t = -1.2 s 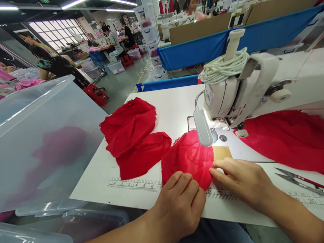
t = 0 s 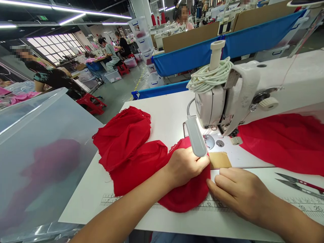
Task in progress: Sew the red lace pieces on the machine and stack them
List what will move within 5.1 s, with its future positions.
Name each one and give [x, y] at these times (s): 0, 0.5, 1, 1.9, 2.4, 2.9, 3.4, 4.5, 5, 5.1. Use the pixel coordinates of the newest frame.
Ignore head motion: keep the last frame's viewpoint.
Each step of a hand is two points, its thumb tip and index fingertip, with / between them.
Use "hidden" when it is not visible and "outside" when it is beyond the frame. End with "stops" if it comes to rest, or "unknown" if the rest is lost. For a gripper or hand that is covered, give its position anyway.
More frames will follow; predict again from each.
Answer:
red lace-trimmed fabric piece: [186, 181] [186, 182] [186, 178] [187, 176] [187, 176] [188, 173] [188, 172] [188, 176] stops
left hand: [199, 156]/[198, 165] [201, 157]/[203, 161] [211, 174]/[207, 159] [214, 186]/[209, 158] [214, 185]/[208, 157] [215, 187]/[207, 153] [216, 189]/[210, 154] [203, 151]/[199, 155] [203, 151]/[198, 159] [203, 150]/[199, 159]
right hand: [217, 183]/[219, 197] [219, 183]/[221, 199] [216, 183]/[215, 194] [213, 181]/[222, 195] [214, 179]/[222, 194] [214, 175]/[219, 187] [214, 173]/[217, 185] [220, 173]/[209, 179] [216, 173]/[211, 184] [216, 173]/[213, 185]

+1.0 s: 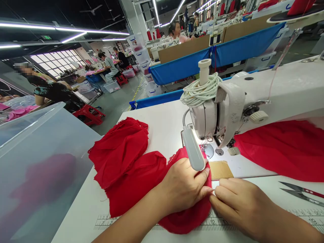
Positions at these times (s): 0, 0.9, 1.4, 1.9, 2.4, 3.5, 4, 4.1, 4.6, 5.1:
red lace-trimmed fabric piece: [186, 193] [187, 191] [187, 190] [188, 187] [188, 187] [188, 191] [187, 190] [187, 190] [186, 190] [185, 187]
left hand: [212, 188]/[208, 171] [216, 203]/[209, 169] [216, 202]/[208, 167] [217, 203]/[207, 163] [218, 206]/[210, 164] [203, 161]/[199, 166] [203, 161]/[199, 170] [203, 161]/[199, 170] [205, 165]/[203, 169] [214, 187]/[208, 165]
right hand: [218, 197]/[218, 210] [215, 196]/[225, 211] [216, 194]/[226, 210] [215, 188]/[223, 202] [215, 186]/[219, 199] [221, 186]/[210, 193] [217, 186]/[213, 198] [217, 186]/[215, 200] [217, 186]/[218, 202] [214, 189]/[221, 205]

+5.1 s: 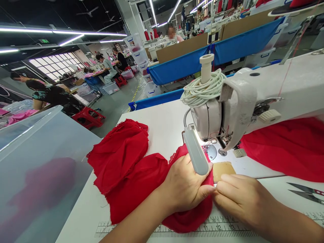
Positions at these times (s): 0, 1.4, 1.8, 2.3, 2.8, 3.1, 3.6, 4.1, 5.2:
red lace-trimmed fabric piece: [189, 191] [190, 186] [190, 186] [190, 184] [191, 184] [191, 184] [190, 181] stops
left hand: [219, 192]/[211, 166] [225, 205]/[209, 164] [224, 205]/[210, 162] [224, 201]/[210, 162] [211, 178]/[209, 172] [210, 178]/[208, 172] [218, 195]/[211, 165] [219, 197]/[211, 163] [225, 206]/[212, 163]
right hand: [219, 192]/[227, 210] [217, 184]/[225, 200] [217, 185]/[223, 199] [218, 180]/[215, 189] [219, 174]/[215, 174] [221, 181]/[218, 191] [219, 186]/[226, 202] [221, 184]/[222, 198] [221, 181]/[227, 196]

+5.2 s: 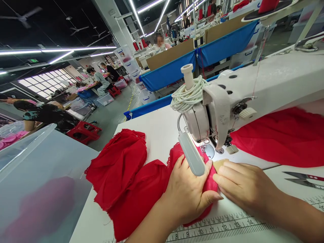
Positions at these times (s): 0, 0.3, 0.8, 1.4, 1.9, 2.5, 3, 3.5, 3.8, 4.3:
red lace-trimmed fabric piece: [193, 184] [193, 184] [193, 183] [192, 181] [192, 180] [190, 179] [189, 178] [188, 175] stops
left hand: [226, 204]/[211, 162] [227, 204]/[212, 162] [225, 198]/[211, 160] [222, 191]/[207, 171] [217, 182]/[210, 166] [218, 193]/[209, 168] [220, 197]/[210, 166] [225, 200]/[210, 164] [226, 205]/[210, 163] [226, 204]/[210, 160]
right hand: [221, 179]/[228, 194] [220, 178]/[229, 194] [220, 176]/[223, 187] [218, 177]/[220, 187] [221, 179]/[227, 193] [218, 181]/[213, 187] [217, 179]/[213, 187] [215, 178]/[214, 184] [217, 176]/[217, 186] [218, 175]/[216, 184]

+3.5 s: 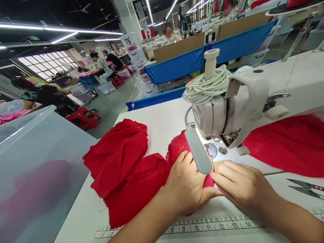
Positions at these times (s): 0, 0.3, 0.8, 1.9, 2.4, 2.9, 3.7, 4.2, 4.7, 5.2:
red lace-trimmed fabric piece: [190, 171] [191, 170] [190, 169] [189, 167] [188, 164] [187, 164] [209, 224] [204, 223] [204, 222] [214, 223]
left hand: [229, 201]/[213, 163] [229, 206]/[213, 162] [229, 204]/[213, 159] [228, 202]/[212, 160] [224, 194]/[211, 155] [222, 193]/[208, 161] [198, 186]/[196, 177] [189, 164]/[185, 165] [187, 162]/[184, 162] [189, 164]/[187, 164]
right hand: [218, 177]/[215, 183] [220, 176]/[218, 186] [221, 175]/[217, 183] [220, 177]/[213, 181] [217, 179]/[213, 181] [219, 180]/[209, 179] [252, 196]/[243, 190] [220, 188]/[222, 182] [223, 187]/[218, 184] [236, 185]/[227, 181]

